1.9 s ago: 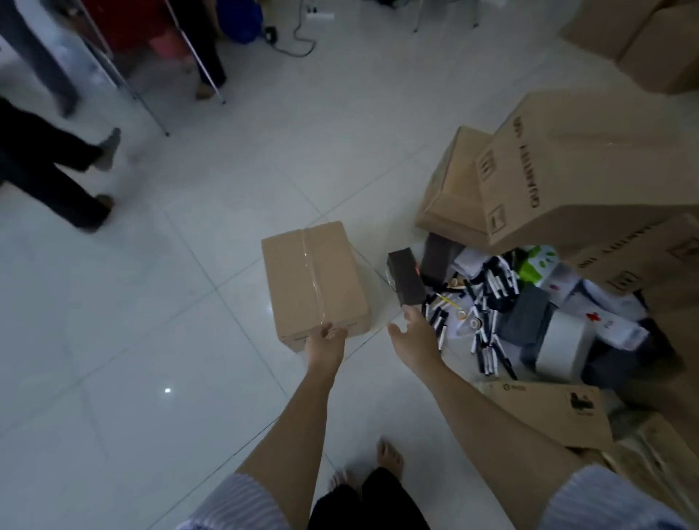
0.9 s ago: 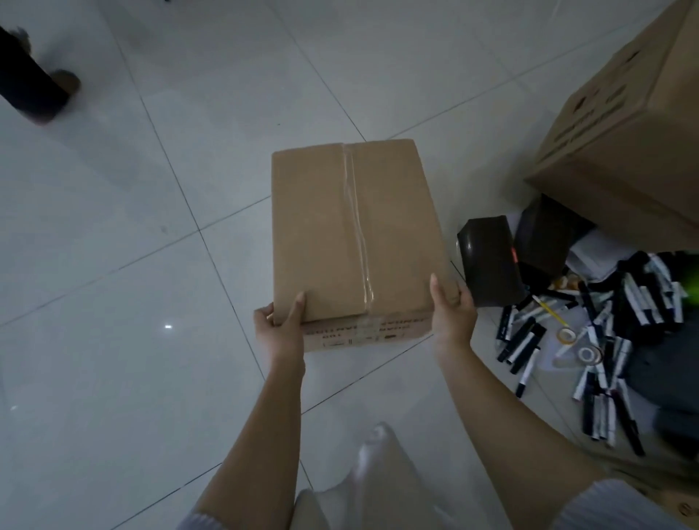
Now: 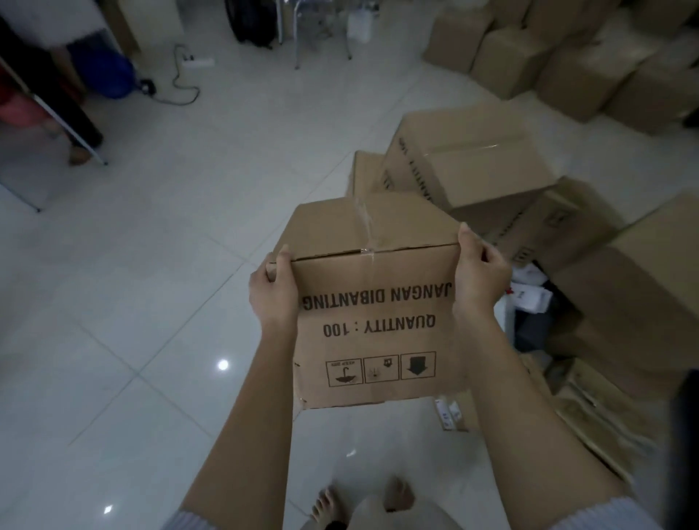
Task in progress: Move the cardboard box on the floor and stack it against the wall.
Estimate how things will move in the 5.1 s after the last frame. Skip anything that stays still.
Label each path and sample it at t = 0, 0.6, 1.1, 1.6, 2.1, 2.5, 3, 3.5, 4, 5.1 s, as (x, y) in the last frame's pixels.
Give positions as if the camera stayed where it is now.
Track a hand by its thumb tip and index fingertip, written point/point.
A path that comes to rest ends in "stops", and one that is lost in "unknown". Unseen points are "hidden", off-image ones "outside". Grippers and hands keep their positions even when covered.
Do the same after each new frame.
taped cardboard box with printed text: (374, 297) outside hidden hidden hidden hidden hidden hidden hidden hidden
left hand: (284, 250)/(291, 276) (625, 192)/(621, 247) outside unknown
right hand: (465, 226)/(459, 238) outside unknown

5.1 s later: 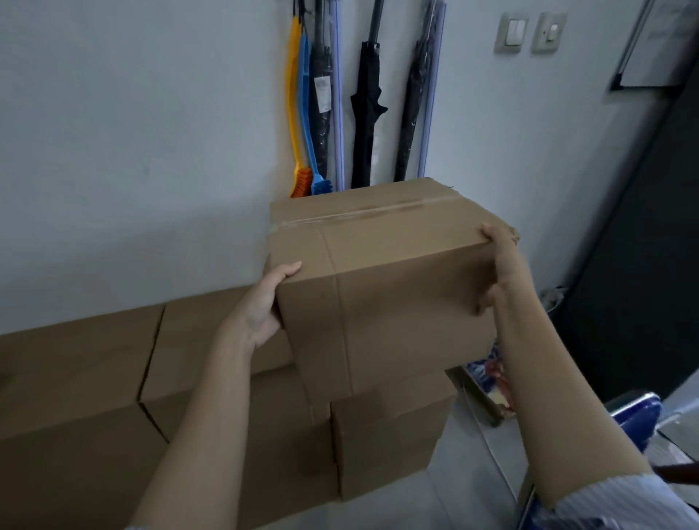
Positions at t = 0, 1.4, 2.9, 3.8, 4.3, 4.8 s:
taped cardboard box with printed text: (388, 284) (392, 338) (399, 331) stops
left hand: (301, 265)/(315, 270) (412, 353)/(353, 336) (276, 422)/(250, 412) unknown
right hand: (479, 224)/(497, 250) (442, 331)/(475, 320) (318, 376)/(318, 369) unknown

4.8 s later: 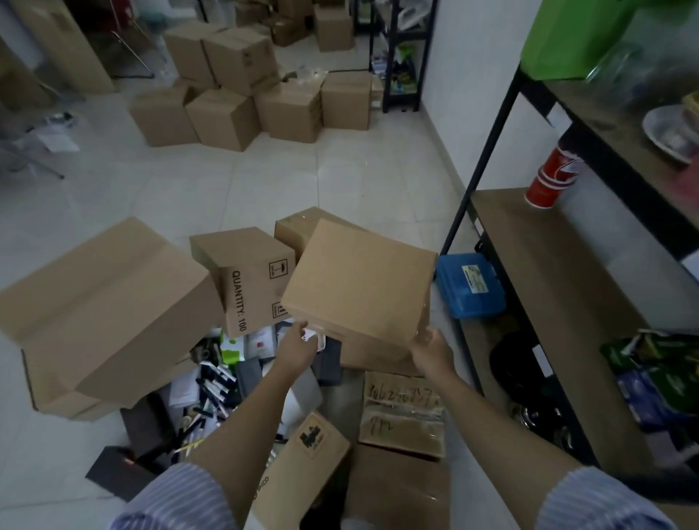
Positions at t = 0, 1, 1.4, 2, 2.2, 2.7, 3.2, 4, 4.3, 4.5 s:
plain taped cardboard box: (360, 286) (368, 273) (381, 289) (441, 283) (484, 317) outside hidden hidden hidden hidden
left hand: (314, 334)/(304, 321) (314, 292)/(296, 281) (317, 240)/(303, 229) (368, 209)/(361, 170) (406, 226)/(402, 184) (509, 467)/(506, 314) unknown
right hand: (407, 335)/(419, 328) (394, 325)/(412, 317) (437, 284)/(455, 273) (553, 311)/(600, 289) (637, 380)/outside unknown

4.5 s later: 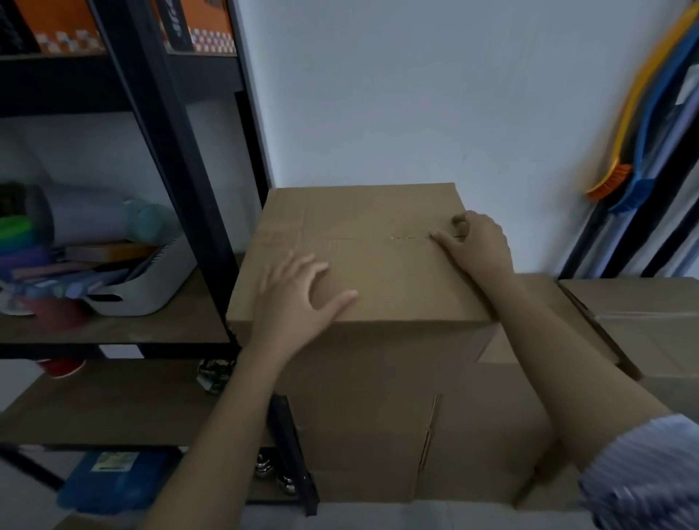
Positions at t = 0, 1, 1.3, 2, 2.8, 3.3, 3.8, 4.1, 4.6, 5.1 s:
plain taped cardboard box: (360, 284) (354, 269) (353, 271) (354, 283) stops
left hand: (357, 292)/(328, 257) (365, 278)/(330, 224) (366, 273)/(329, 224) (233, 421)/(204, 400) outside outside outside outside outside outside
right hand: (434, 232)/(455, 224) (387, 278)/(376, 225) (390, 279)/(387, 231) (310, 322)/(309, 320) outside outside outside outside outside outside

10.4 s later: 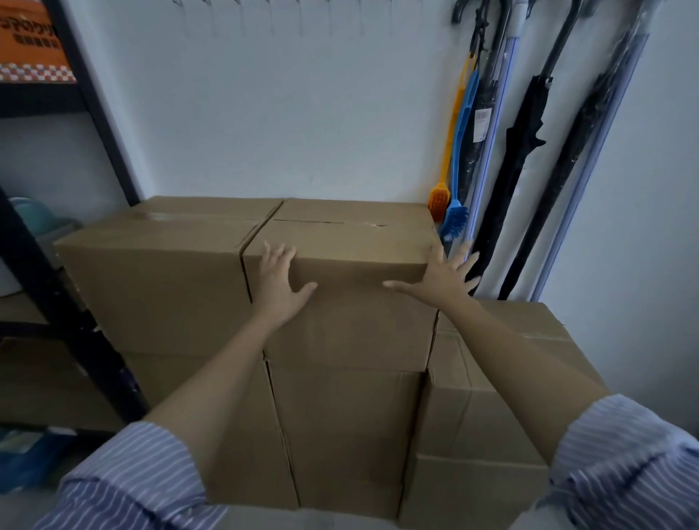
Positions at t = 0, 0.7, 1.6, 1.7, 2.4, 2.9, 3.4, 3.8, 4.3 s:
plain cardboard box with taped seam: (347, 284) (357, 295) hidden hidden hidden hidden hidden hidden hidden
left hand: (315, 279)/(293, 248) (129, 432)/(120, 416) unknown
right hand: (385, 284)/(438, 237) (191, 399)/(193, 395) unknown

